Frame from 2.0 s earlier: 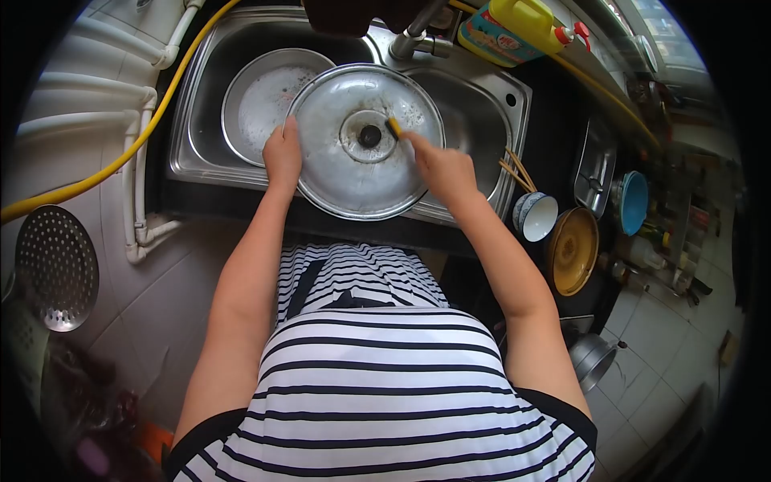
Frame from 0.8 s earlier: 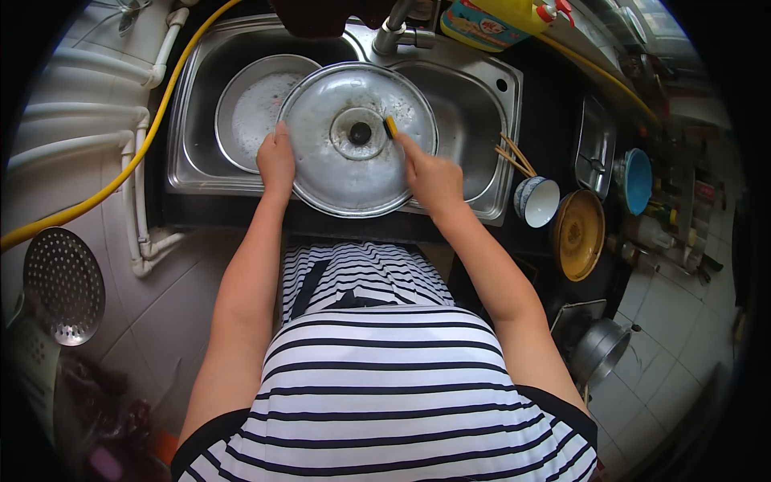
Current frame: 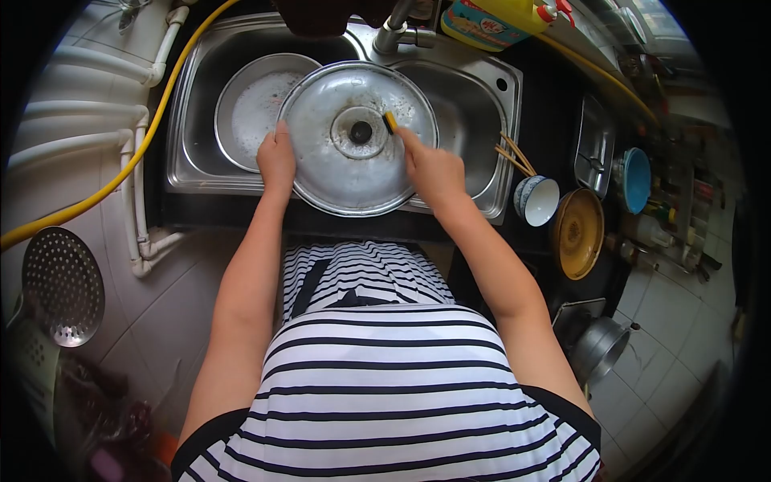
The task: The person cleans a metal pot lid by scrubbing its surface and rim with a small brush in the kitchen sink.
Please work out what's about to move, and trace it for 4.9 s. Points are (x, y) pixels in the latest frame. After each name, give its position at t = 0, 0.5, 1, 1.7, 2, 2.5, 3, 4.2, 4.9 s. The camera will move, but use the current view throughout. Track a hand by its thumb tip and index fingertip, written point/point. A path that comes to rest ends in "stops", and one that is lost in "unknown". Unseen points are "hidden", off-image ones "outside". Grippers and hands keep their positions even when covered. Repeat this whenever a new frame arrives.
small yellow scrub brush: (393, 125) (397, 155) (398, 158) (382, 109) (387, 120) (388, 109) (389, 113) (389, 115) (397, 157)
right hand: (411, 146)/(402, 129) (411, 181)/(401, 168) (412, 182)/(409, 166) (399, 127)/(392, 113) (404, 142)/(396, 125) (405, 132)/(399, 119) (406, 133)/(399, 119) (406, 136)/(398, 120) (413, 183)/(406, 168)

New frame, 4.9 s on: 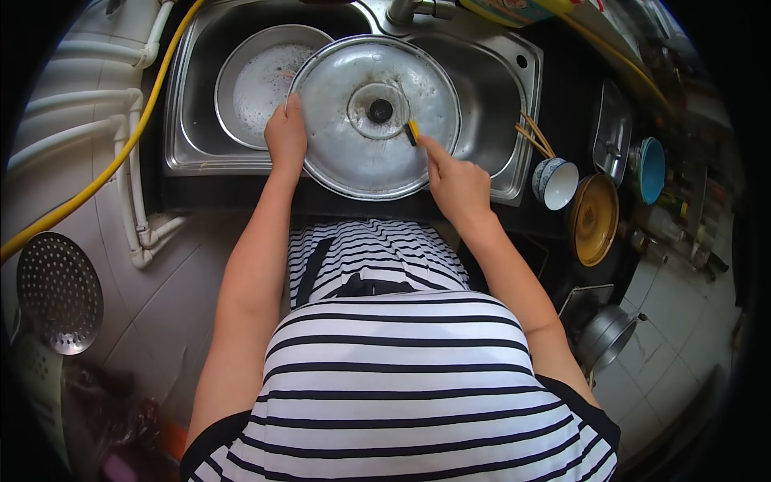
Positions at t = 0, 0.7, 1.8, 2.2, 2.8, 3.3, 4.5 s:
small yellow scrub brush: (414, 133) (415, 105) (395, 81) (398, 81) (408, 83) (428, 105) (399, 80)
left hand: (293, 96)/(299, 112) (294, 93)/(299, 109) (300, 83)/(300, 101) (305, 79)/(305, 98) (306, 82)/(306, 99) (307, 80)/(307, 88) (298, 96)/(301, 112)
right hand: (431, 160)/(424, 144) (432, 125)/(424, 109) (428, 95)/(400, 78) (428, 96)/(399, 81) (448, 117)/(430, 99) (455, 126)/(441, 111) (419, 103)/(412, 89)

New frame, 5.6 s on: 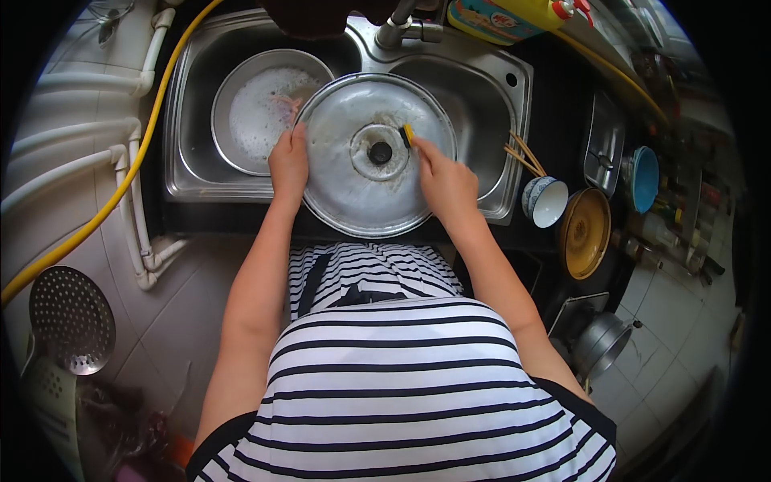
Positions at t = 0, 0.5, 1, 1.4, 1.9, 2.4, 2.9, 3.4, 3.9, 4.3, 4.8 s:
small yellow scrub brush: (410, 136) (406, 130) (381, 114) (378, 115) (377, 115) (397, 129) (411, 143) (412, 143) (405, 141) (389, 119) (405, 151)
left hand: (300, 125)/(301, 138) (300, 126)/(302, 139) (304, 109)/(302, 116) (305, 108)/(303, 109) (304, 109)/(300, 112) (306, 108)/(300, 110) (303, 106)/(301, 109) (304, 107)/(302, 111) (307, 108)/(300, 108) (291, 153)/(293, 163) (292, 113)/(291, 127)
right hand: (421, 155)/(417, 140) (420, 151)/(415, 136) (405, 132)/(394, 118) (405, 133)/(389, 118) (407, 137)/(390, 120) (424, 150)/(406, 132) (435, 159)/(421, 143) (434, 164)/(421, 150) (431, 163)/(418, 150) (408, 140)/(396, 124) (423, 176)/(413, 160)

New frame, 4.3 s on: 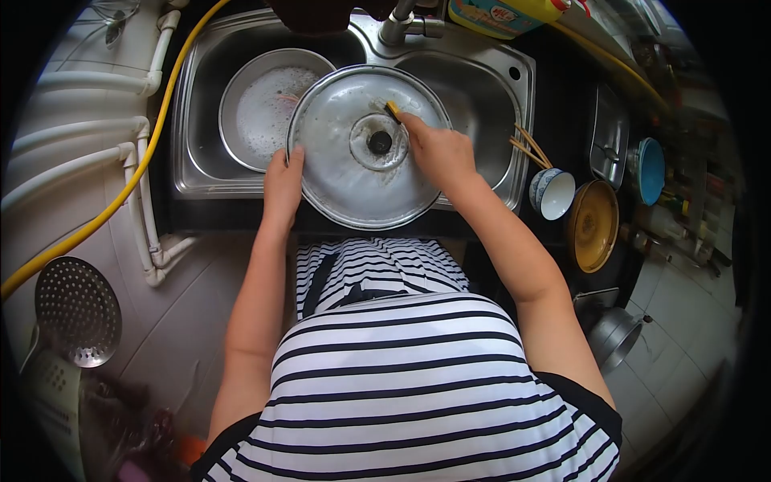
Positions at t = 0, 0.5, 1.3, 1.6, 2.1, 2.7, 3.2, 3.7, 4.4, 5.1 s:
small yellow scrub brush: (394, 112) (411, 143) (407, 126) (373, 111) (386, 119) (404, 129) (390, 117) (372, 110) (408, 130) (395, 117)
left hand: (298, 147)/(300, 158) (298, 109)/(297, 123) (302, 100)/(297, 115) (303, 104)/(298, 119) (305, 102)/(300, 116) (309, 102)/(304, 111) stops
right hand: (413, 133)/(400, 117) (429, 167)/(419, 152) (438, 140)/(417, 125) (406, 126)/(385, 113) (415, 139)/(399, 125) (430, 144)/(416, 132) (417, 134)/(400, 120) (400, 124)/(385, 112) (430, 141)/(417, 131) (412, 135)/(403, 122)

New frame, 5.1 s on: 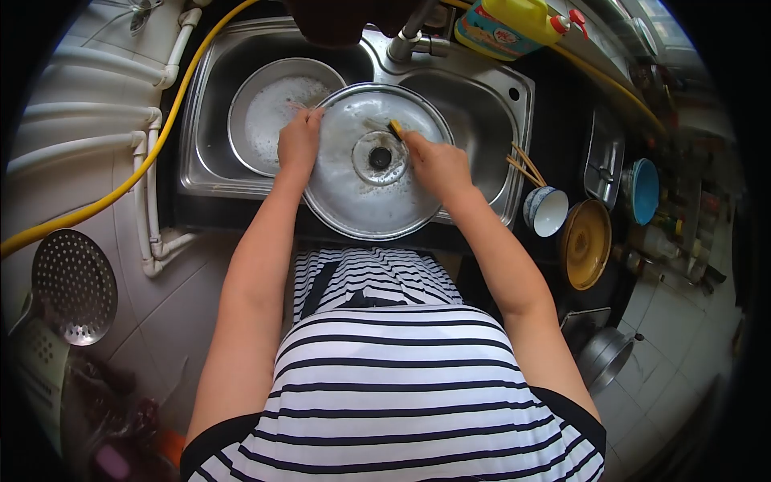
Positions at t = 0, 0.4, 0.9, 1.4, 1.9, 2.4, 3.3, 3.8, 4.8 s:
small yellow scrub brush: (398, 130) (410, 137) (410, 134) (405, 148) (388, 137) (398, 144) (405, 165) (404, 158) (412, 174)
left hand: (320, 111)/(314, 115) (323, 110)/(315, 112) (321, 110)/(314, 121) (298, 131)/(298, 138) (309, 116)/(303, 127) (311, 114)/(305, 126) (317, 118)/(310, 117) unknown
right hand: (413, 149)/(405, 136) (421, 154)/(417, 146) (418, 153)/(417, 146) (418, 171)/(415, 160) (413, 155)/(400, 141) (426, 165)/(410, 149) (416, 186)/(408, 178) (429, 182)/(428, 163) (431, 191)/(422, 177)

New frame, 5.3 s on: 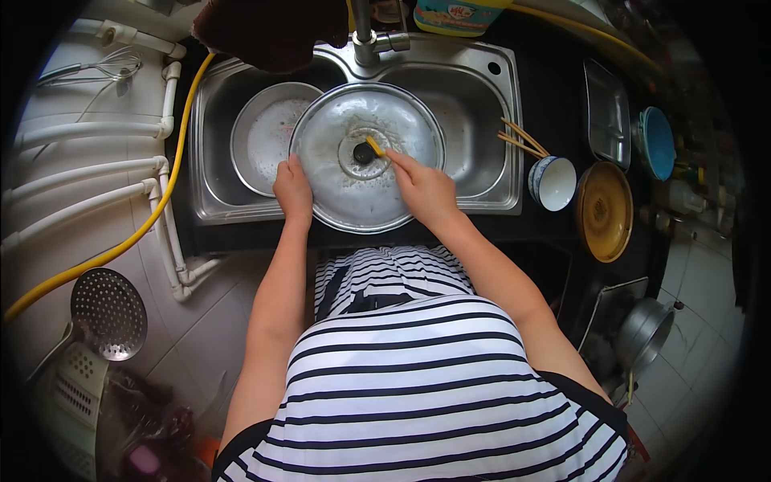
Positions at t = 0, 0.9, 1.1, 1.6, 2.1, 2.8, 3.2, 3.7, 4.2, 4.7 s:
small yellow scrub brush: (378, 149) (366, 131) (377, 141) (388, 157) (390, 153) (378, 146) (389, 137) (398, 154) (392, 154) (379, 137)
right hand: (397, 168)/(392, 157) (384, 149)/(376, 133) (398, 164)/(391, 149) (407, 178)/(400, 166) (408, 176)/(402, 163) (405, 170)/(399, 155) (409, 167)/(403, 157) (419, 176)/(413, 165) (408, 177)/(403, 167) (399, 153)/(392, 146)

